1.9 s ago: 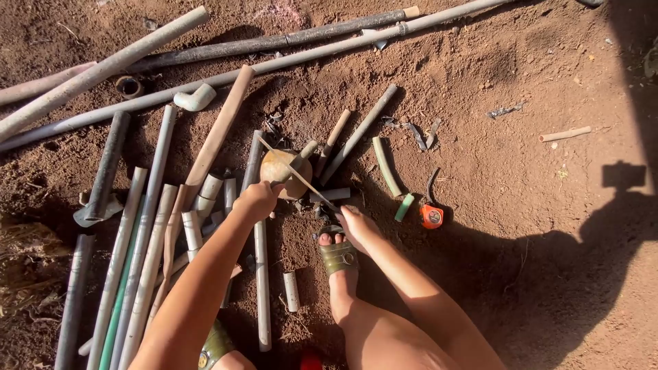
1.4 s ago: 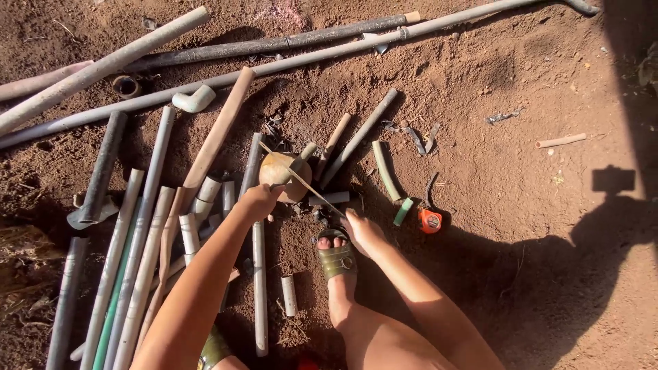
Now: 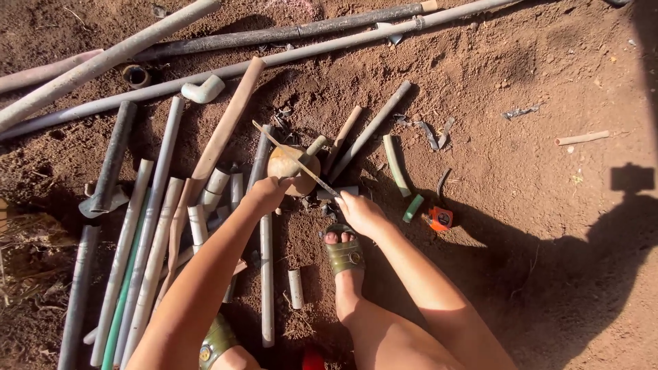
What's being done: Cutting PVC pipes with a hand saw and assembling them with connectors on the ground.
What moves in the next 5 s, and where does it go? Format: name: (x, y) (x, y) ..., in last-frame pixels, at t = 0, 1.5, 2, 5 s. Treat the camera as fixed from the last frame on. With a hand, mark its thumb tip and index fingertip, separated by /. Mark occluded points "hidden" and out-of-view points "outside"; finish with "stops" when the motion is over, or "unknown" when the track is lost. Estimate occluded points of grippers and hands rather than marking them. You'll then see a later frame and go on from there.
hacksaw blade: (297, 161) (325, 188) (326, 187) (315, 152)
olive-grey PVC pipe: (293, 171) (293, 182) (291, 180) (254, 171)
left hand: (293, 180)/(280, 191) (287, 202)/(274, 196) (277, 203)/(258, 210) outside
right hand: (339, 202)/(342, 198) (357, 228)/(360, 226) (357, 227)/(358, 223) (346, 196)/(347, 197)

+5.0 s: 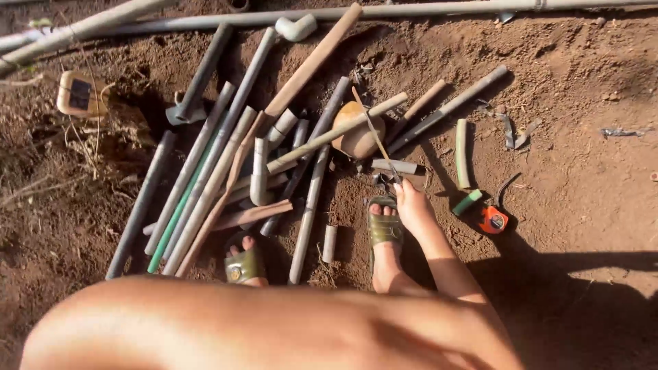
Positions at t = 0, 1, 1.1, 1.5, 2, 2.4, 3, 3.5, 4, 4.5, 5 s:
hacksaw blade: (376, 137) (359, 141) (359, 139) (360, 153) (358, 150) (358, 156) (351, 141) (361, 154) (356, 146) (364, 167) (362, 162)
olive-grey PVC pipe: (329, 137) (321, 139) (319, 141) (320, 149) (331, 158) (331, 161) (325, 149) stops
left hand: outside (308, 161)/(292, 159) (308, 159)/(292, 160) (306, 161)/(286, 169) (307, 179)/(291, 165) (309, 180)/(292, 171) (315, 162)/(298, 161) (316, 162)/(298, 160) (319, 160)/(300, 164) stops
right hand: (398, 188)/(399, 189) (386, 187)/(390, 186) (390, 184)/(394, 182) (387, 202)/(387, 202) (380, 201)/(380, 200) (375, 208)/(374, 209) (368, 192)/(371, 194) (385, 202)/(387, 201) (377, 195)/(381, 196) (383, 215)/(384, 223) (388, 210)/(391, 211)

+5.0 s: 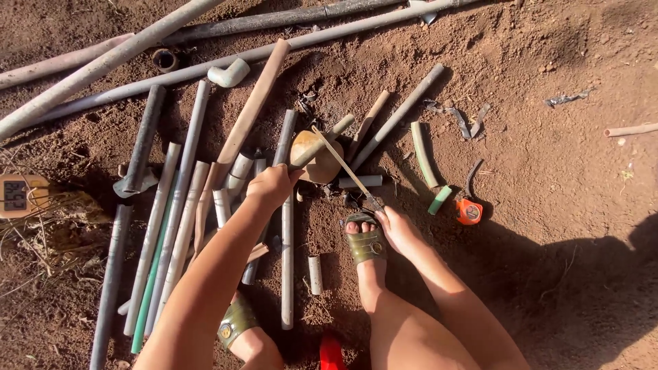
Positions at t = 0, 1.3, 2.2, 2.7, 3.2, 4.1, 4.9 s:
hacksaw blade: (345, 168) (330, 142) (357, 171) (351, 161) (347, 160) (320, 136) (334, 145)
right hand: (381, 212)/(383, 212) (366, 181)/(368, 189) (387, 209)/(391, 210) (384, 206)/(388, 212) (377, 203)/(383, 207) (356, 180)/(360, 178) (375, 204)/(384, 205)

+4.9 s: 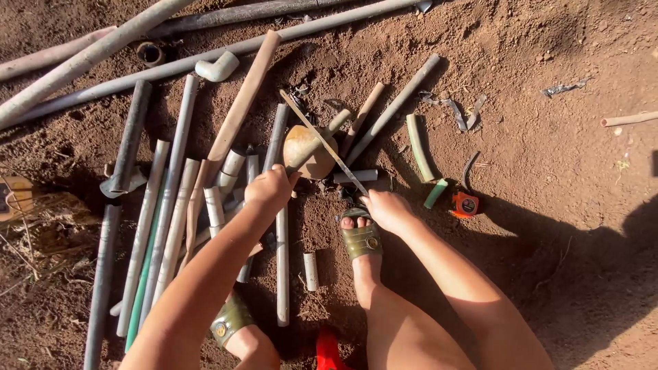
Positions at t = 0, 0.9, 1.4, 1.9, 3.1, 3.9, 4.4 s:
hacksaw blade: (324, 143) (337, 141) (311, 151) (318, 149) (338, 171) (330, 164) (342, 175)
left hand: (293, 171)/(273, 178) (291, 180)/(272, 187) (291, 175)/(274, 190) (292, 169)/(274, 193) (296, 174)/(274, 193) (293, 182)/(269, 190) (291, 179)/(267, 187)
right hand: (366, 202)/(375, 202) (356, 198)/(360, 192) (356, 194)/(356, 186) (355, 193)/(358, 186) (377, 216)/(379, 210) (367, 204)/(369, 197) (374, 212)/(375, 203)

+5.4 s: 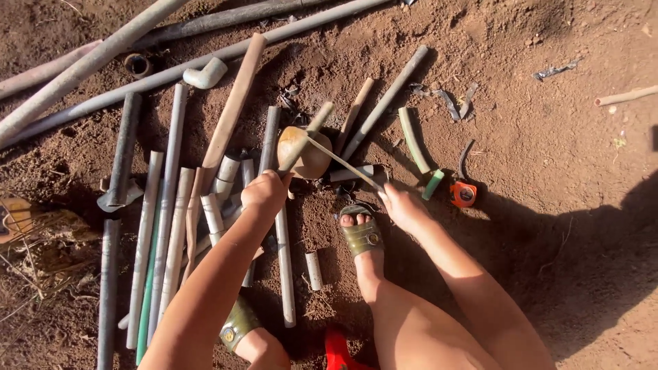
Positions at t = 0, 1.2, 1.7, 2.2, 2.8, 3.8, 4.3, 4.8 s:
hacksaw blade: (344, 163) (337, 166) (340, 170) (335, 167) (329, 163) (319, 146) (306, 134) (309, 149)
olive-grey PVC pipe: (290, 159) (288, 159) (285, 158) (287, 159) (287, 161) (296, 166) (289, 156) (301, 170)
left hand: (291, 174)/(265, 183) (288, 175)/(267, 183) (287, 169)/(268, 183) (288, 170)/(271, 189) (288, 170)/(267, 185) (297, 177)/(273, 186) (289, 172)/(272, 173) (278, 196)/(294, 181)
right hand: (384, 195)/(385, 187) (370, 199)/(375, 192) (374, 205)/(377, 209) (367, 203)/(369, 203) (362, 202)/(364, 209) (351, 187)/(353, 196) (349, 171)/(352, 180) (351, 181)/(355, 181)

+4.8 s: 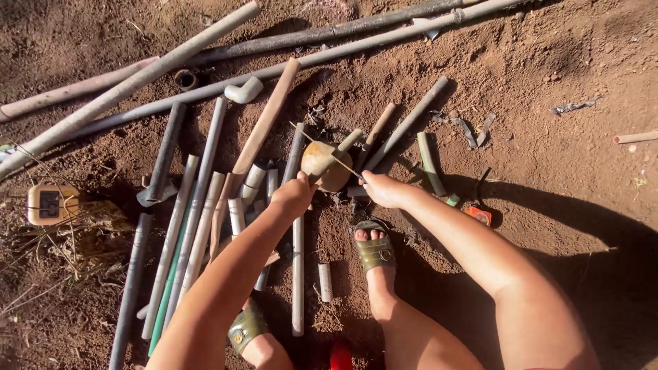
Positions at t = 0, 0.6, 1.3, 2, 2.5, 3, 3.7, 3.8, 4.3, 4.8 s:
hacksaw blade: (328, 151) (363, 169) (356, 162) (323, 132) (352, 163) (332, 142) (344, 157) (338, 152) (333, 147) (346, 161)
olive-grey PVC pipe: (318, 172) (318, 163) (315, 154) (315, 157) (314, 157) (315, 159) (315, 161) stops
left hand: (293, 195)/(310, 182) (315, 174)/(296, 173) (306, 174)/(296, 167) (312, 169)/(292, 161) (308, 172)/(295, 173) (311, 173)/(297, 173) stops
right hand: (366, 185)/(370, 186) (393, 189)/(392, 205) (380, 191)/(383, 204) (355, 167)/(360, 182) (376, 189)/(380, 203) (363, 177)/(367, 193) (375, 191)/(378, 206) (370, 187)/(373, 202) (365, 183)/(366, 198) (382, 196)/(384, 209)

